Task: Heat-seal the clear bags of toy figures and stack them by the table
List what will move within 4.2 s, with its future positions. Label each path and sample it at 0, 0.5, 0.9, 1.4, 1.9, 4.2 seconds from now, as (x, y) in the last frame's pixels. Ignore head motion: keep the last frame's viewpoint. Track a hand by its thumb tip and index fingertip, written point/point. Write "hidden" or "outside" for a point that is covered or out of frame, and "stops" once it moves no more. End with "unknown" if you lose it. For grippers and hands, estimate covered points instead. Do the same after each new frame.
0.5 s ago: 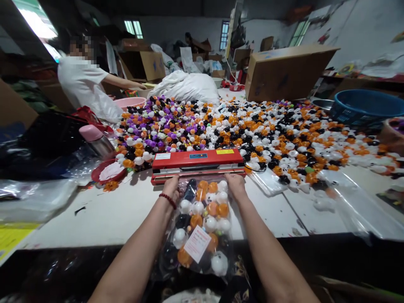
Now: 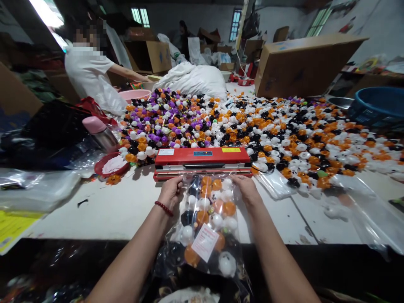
clear bag of toy figures: (205, 226) (207, 216) (208, 215) (208, 215) (210, 214) (101, 220)
left hand: (184, 177)/(179, 183) (176, 172)/(178, 176) (181, 161)/(179, 161) (184, 164)/(182, 166) (199, 147)/(197, 151) (106, 288)/(104, 295)
right hand: (231, 176)/(232, 180) (231, 168)/(234, 170) (215, 167)/(219, 166) (218, 170)/(218, 170) (217, 170)/(218, 170) (157, 285)/(182, 284)

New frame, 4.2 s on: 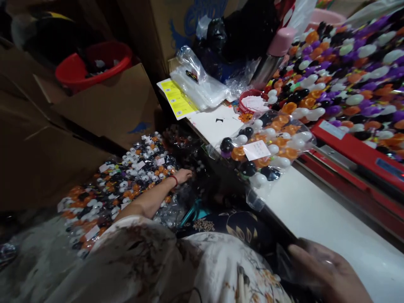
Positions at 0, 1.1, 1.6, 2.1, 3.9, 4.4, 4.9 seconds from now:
clear bag of toy figures: hidden hidden outside outside (319, 229) (319, 224) (343, 231)

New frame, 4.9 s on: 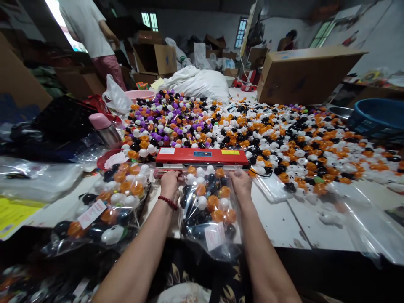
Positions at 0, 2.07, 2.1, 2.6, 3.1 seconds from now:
clear bag of toy figures: (208, 210) (201, 198) (202, 202) (206, 205) (205, 204)
red heat sealer: (202, 161) (197, 159) (197, 158) (199, 164) (191, 165)
left hand: (181, 172)/(178, 173) (188, 145)/(185, 144) (188, 141)/(186, 141) (197, 172)/(193, 163) (169, 65)/(164, 77)
right hand: (230, 172)/(232, 176) (209, 163)/(215, 167) (210, 165)/(216, 169) (219, 173)/(218, 172) (224, 157)/(229, 148)

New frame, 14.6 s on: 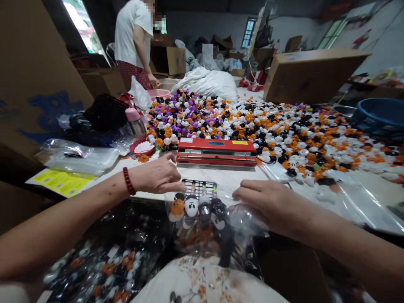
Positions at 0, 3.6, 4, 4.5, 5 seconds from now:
clear bag of toy figures: (205, 223) (222, 188) (221, 187) (222, 189) (221, 190)
left hand: (183, 192)/(170, 191) (197, 156)/(199, 159) (198, 149)/(199, 148) (200, 151)/(200, 153) (207, 141)/(204, 144)
right hand: (242, 203)/(241, 206) (243, 156)/(245, 158) (226, 151)/(230, 152) (226, 156)/(228, 155) (226, 156)/(229, 156)

